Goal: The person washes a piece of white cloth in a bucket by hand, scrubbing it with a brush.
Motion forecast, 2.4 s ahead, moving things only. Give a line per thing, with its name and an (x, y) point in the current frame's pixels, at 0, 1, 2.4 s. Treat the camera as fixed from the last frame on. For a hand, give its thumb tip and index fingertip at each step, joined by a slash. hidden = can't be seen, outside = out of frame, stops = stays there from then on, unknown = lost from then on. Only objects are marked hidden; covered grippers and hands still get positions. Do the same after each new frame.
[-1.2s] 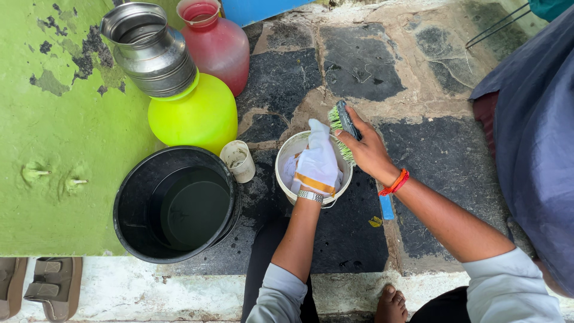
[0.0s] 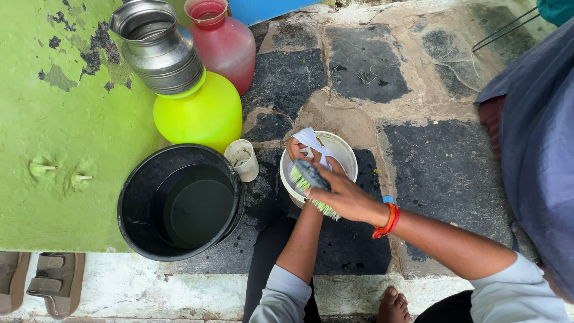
green-bristled scrub brush: (313, 187) (314, 189) (326, 148)
white cloth with orange stripe: (310, 148) (308, 158) (316, 168)
left hand: (306, 145)/(304, 139) (311, 147)/(321, 141) (317, 149)/(326, 138)
right hand: (309, 195)/(314, 168) (312, 208)/(303, 173) (325, 156)/(333, 129)

